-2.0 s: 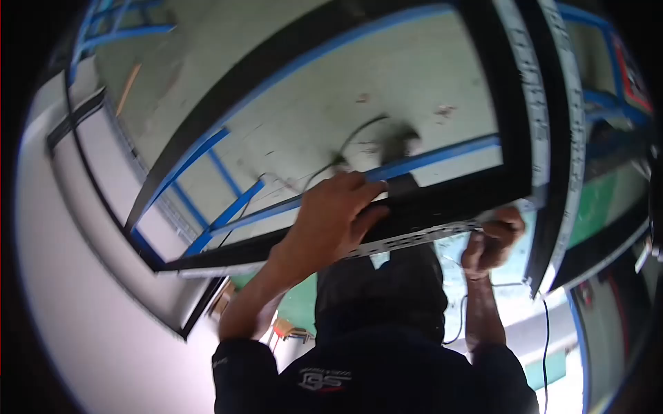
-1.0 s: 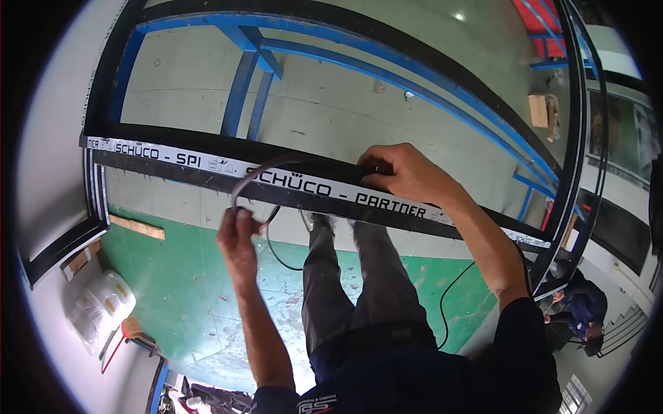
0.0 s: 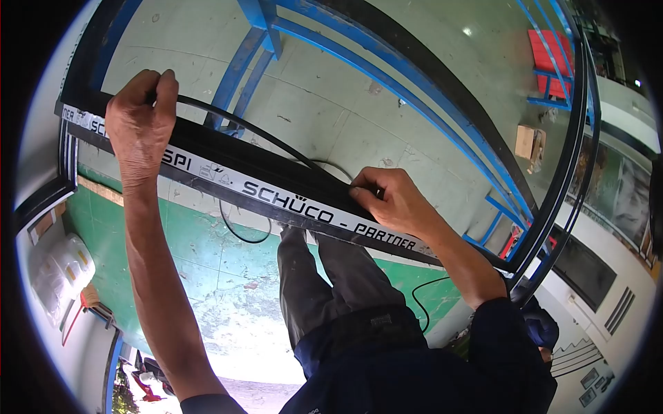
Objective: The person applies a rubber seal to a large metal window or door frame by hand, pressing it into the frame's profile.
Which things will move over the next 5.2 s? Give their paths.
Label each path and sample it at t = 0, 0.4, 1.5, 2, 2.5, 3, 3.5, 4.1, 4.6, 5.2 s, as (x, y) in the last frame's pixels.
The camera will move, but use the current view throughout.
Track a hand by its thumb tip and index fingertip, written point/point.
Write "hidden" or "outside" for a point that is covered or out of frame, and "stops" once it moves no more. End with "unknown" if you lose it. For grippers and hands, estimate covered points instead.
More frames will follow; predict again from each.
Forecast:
black rubber seal strip: (254, 128) (250, 128) (244, 129) (235, 124) (235, 125) (233, 126) (224, 120) (219, 121) stops
left hand: (167, 78)/(158, 95) (167, 80)/(159, 98) (164, 82)/(159, 101) (163, 85)/(161, 101) (164, 85)/(162, 100) (167, 89)/(162, 105) (165, 87)/(163, 101) (166, 88)/(163, 102) (159, 91)/(156, 105) (158, 94)/(155, 106)
right hand: (356, 196)/(359, 198) (345, 188)/(344, 190) (330, 184)/(334, 186) (316, 179)/(321, 180) (306, 177)/(309, 178) (296, 170)/(296, 169) (281, 164)/(285, 166) (271, 161)/(268, 160) (269, 161)/(268, 158) (275, 155)/(268, 154)

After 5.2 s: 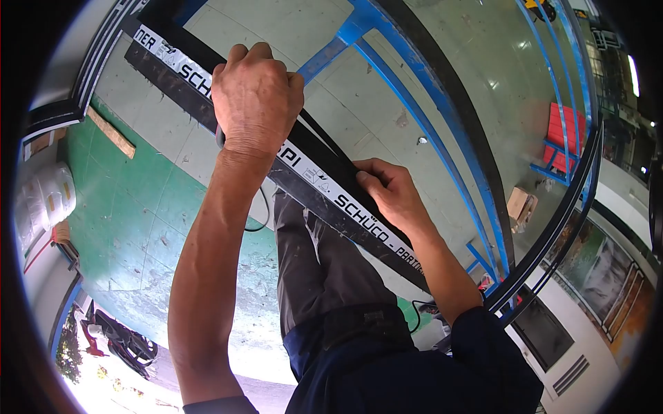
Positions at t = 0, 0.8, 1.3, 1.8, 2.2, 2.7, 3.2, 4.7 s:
black rubber seal strip: (323, 135) (316, 134) (312, 133) (310, 130) (306, 130) (302, 125) (296, 122) (290, 116)
left hand: (278, 77)/(269, 86) (269, 63)/(253, 80) (273, 62)/(255, 82) (273, 66)/(258, 83) (270, 71)/(260, 81) (273, 69)/(260, 81) (271, 70)/(260, 80) (276, 72)/(264, 77)
right hand: (358, 176)/(348, 171) (358, 179)/(362, 183) (350, 176)/(353, 178) (345, 172)/(346, 174) (338, 166)/(342, 167) (331, 157)/(334, 159) (320, 148)/(322, 150) (303, 131)/(306, 136)

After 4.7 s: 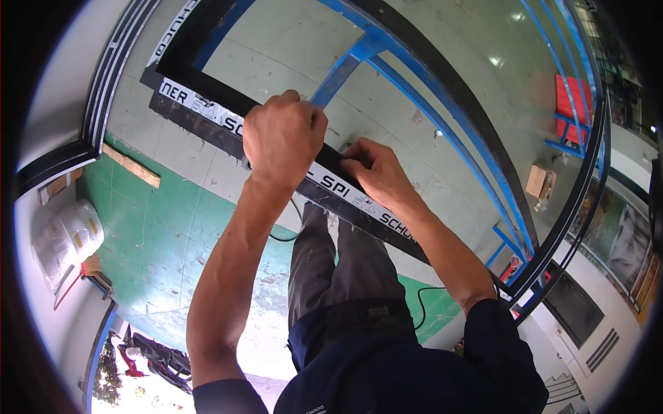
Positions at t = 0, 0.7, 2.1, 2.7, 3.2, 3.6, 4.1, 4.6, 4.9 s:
black rubber seal strip: (330, 151) (294, 114) (287, 120) (285, 121) (285, 121) (310, 140) (326, 148) (365, 180) (405, 206)
left hand: (314, 115)/(303, 120) (256, 100)/(252, 92) (251, 109)/(252, 105) (250, 109)/(248, 107) (255, 108)/(253, 106) (297, 132)/(295, 125) (314, 136)/(299, 135) (304, 141)/(297, 135) (312, 145)/(306, 139)
right hand: (343, 161)/(345, 164) (338, 160)/(343, 166) (316, 145)/(321, 150) (316, 142)/(321, 148) (310, 141)/(317, 147) (318, 146)/(322, 145) (340, 160)/(348, 160) (412, 212)/(414, 211) (459, 247)/(458, 244)

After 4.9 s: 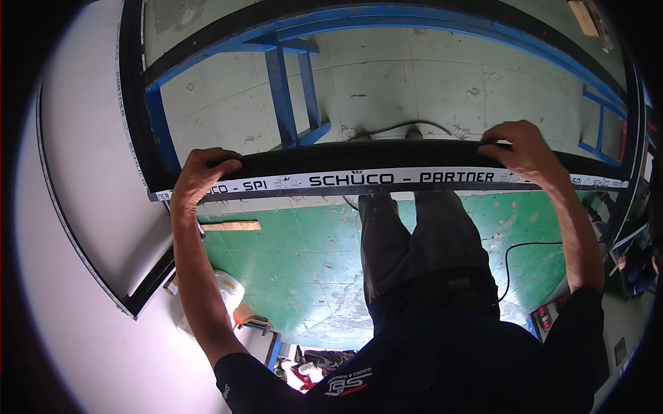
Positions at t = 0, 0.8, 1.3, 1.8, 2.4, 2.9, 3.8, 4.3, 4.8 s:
black rubber seal strip: (352, 149) (401, 150) (411, 150) (439, 149) (316, 152) (279, 161) (225, 168) (244, 164) (251, 164)
left hand: (237, 164)/(237, 161) (312, 154)/(323, 141) (336, 155)/(351, 137) (386, 159)/(400, 132) (465, 157)/(454, 129) (206, 145)/(202, 132) (191, 194)/(182, 201) stops
right hand: (483, 150)/(487, 145) (556, 145)/(551, 156) (554, 146)/(550, 156) (553, 146)/(549, 157) (546, 143)/(552, 161) (342, 155)/(346, 127) (246, 159)/(257, 148) (276, 155)/(286, 142) (287, 154)/(295, 144)

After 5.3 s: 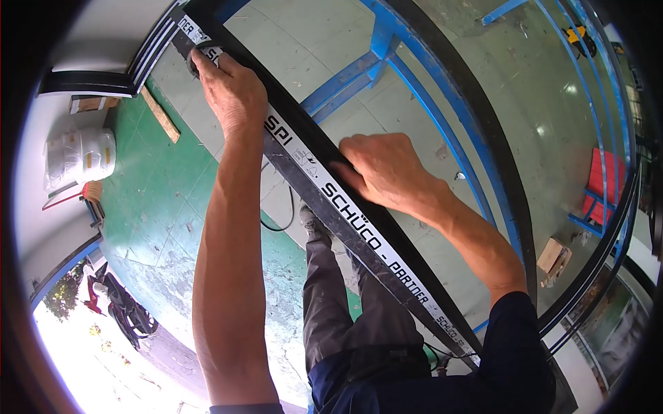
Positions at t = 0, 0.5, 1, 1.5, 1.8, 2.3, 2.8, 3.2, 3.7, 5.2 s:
black rubber seal strip: (306, 122) (317, 137) (337, 157) (343, 165) (356, 182) (346, 167) (278, 92) (277, 92) (303, 118) (319, 140)
left hand: (220, 56)/(195, 54) (228, 49)/(198, 52) stops
right hand: (341, 163)/(361, 165) (351, 178)/(370, 181) (377, 207)/(393, 208) (382, 213)/(397, 215) (398, 234)/(412, 236) (394, 231)/(410, 232) (291, 103)/(313, 108) (297, 108)/(314, 113) (327, 145)/(345, 150) (349, 173)/(369, 178)

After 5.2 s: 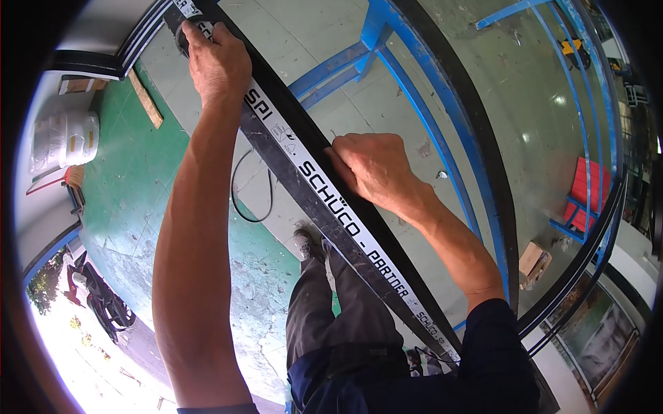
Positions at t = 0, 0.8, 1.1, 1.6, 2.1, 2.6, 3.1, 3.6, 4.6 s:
black rubber seal strip: (300, 117) (319, 142) (328, 153) (336, 164) (328, 148) (249, 50) (316, 136) (360, 195) (356, 195)
left hand: (219, 22)/(194, 23) (220, 23)/(189, 25) (215, 24)/(185, 24) (217, 22)/(187, 24) (220, 24)/(183, 26) (217, 23)/(184, 31) (212, 24)/(193, 33) (214, 24)/(197, 36) (224, 26)/(190, 41)
right hand: (329, 154)/(350, 161) (357, 192)/(374, 195) (366, 205)/(381, 207) (385, 227)/(396, 230) (377, 205)/(392, 211) (264, 50)/(277, 70) (334, 160)/(350, 151) (403, 259)/(405, 243) (387, 232)/(391, 224)

